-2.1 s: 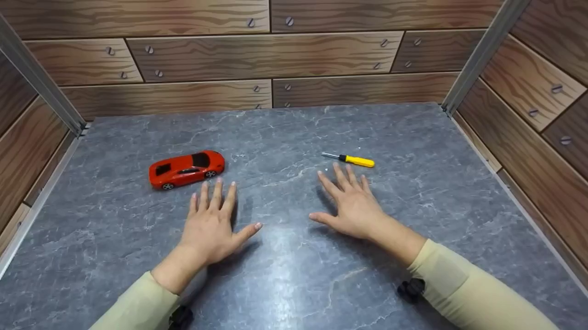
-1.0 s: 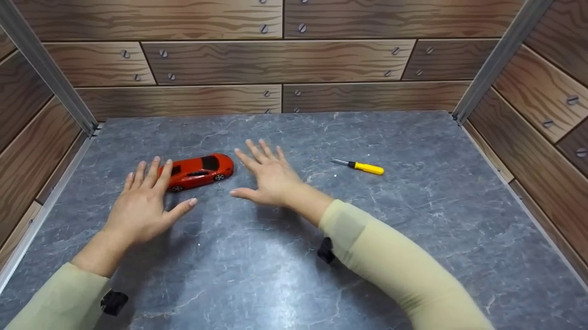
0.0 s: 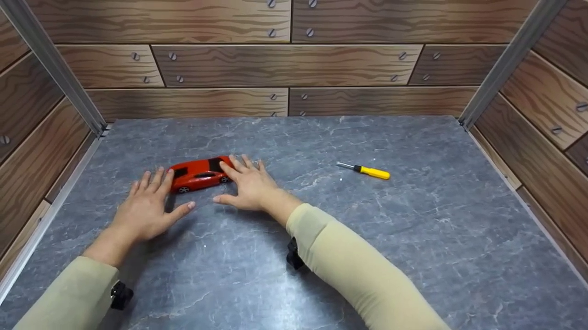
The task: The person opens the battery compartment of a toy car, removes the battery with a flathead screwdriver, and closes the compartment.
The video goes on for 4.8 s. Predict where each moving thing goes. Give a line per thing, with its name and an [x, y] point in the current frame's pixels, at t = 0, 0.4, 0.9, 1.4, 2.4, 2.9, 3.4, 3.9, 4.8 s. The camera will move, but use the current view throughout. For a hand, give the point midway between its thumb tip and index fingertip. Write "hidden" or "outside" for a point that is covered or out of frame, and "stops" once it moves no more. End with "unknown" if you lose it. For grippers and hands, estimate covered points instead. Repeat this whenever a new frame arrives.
red toy car: [201, 173] [202, 173] [218, 172] [242, 174] [278, 189] [290, 199] [298, 205] [305, 207] [306, 210]

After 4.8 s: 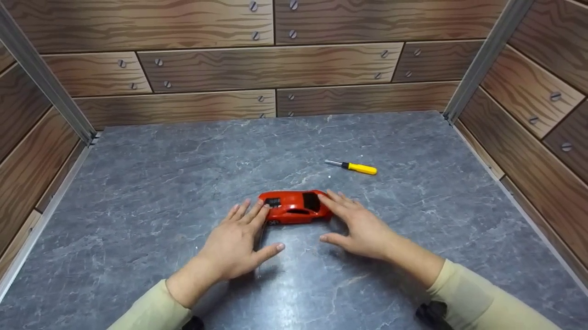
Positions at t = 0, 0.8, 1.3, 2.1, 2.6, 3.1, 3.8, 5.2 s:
left hand: [284, 227] [267, 196] [277, 206] [277, 210] [278, 212] unknown
right hand: [327, 219] [332, 199] [331, 207] [330, 208] [330, 208] [330, 208] [335, 201] [341, 195]

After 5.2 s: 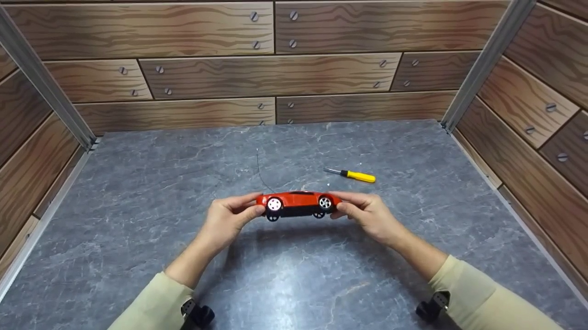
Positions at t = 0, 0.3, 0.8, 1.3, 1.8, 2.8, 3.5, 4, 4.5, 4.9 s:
left hand: [273, 205] [272, 203] [273, 203] [274, 201] [277, 208] [275, 210] [269, 212] [272, 214] [278, 228] [280, 234]
right hand: [340, 203] [340, 202] [341, 202] [341, 202] [339, 206] [335, 209] [338, 206] [342, 208] [332, 228] [331, 229]

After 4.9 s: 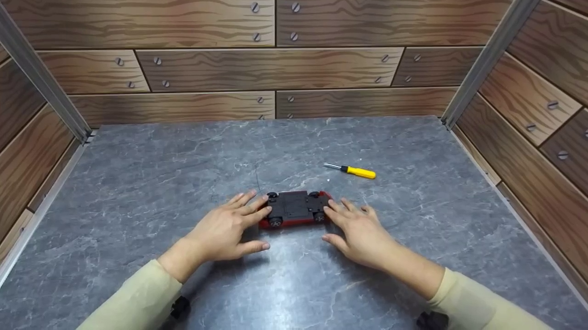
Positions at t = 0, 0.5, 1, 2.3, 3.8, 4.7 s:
left hand: [280, 229] [283, 242] [292, 256] [306, 260] [290, 204] [293, 206]
right hand: [331, 225] [329, 208] [319, 196] [307, 188] [312, 197] [311, 200]

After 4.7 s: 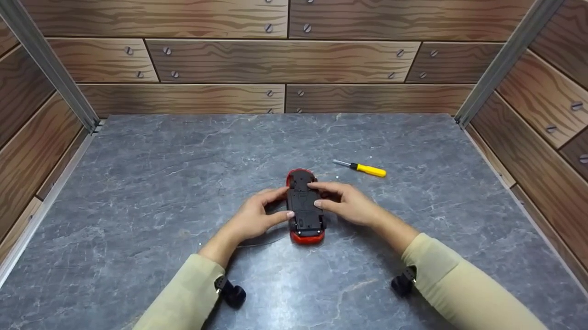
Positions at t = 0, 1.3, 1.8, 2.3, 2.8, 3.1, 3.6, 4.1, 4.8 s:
black plastic battery cover: [304, 203] [304, 202] [304, 202] [305, 202] [305, 200] [306, 200] [307, 200] [306, 197] [323, 181]
right hand: [320, 197] [320, 199] [320, 199] [320, 198] [320, 197] [321, 196] [321, 194] [321, 191] [343, 184]

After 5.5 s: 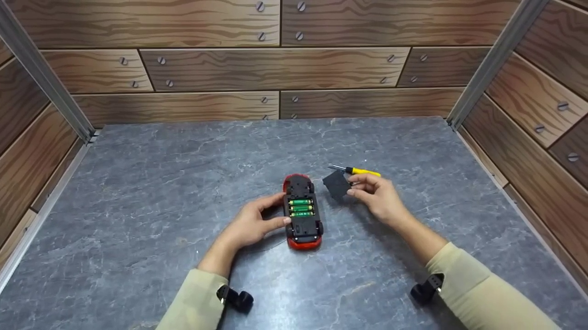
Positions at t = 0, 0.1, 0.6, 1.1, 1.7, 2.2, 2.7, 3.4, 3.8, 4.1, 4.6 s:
right hand: [355, 191] [355, 192] [354, 197] [351, 199] [350, 199] [351, 200] [374, 170] [368, 172] [366, 175] stops

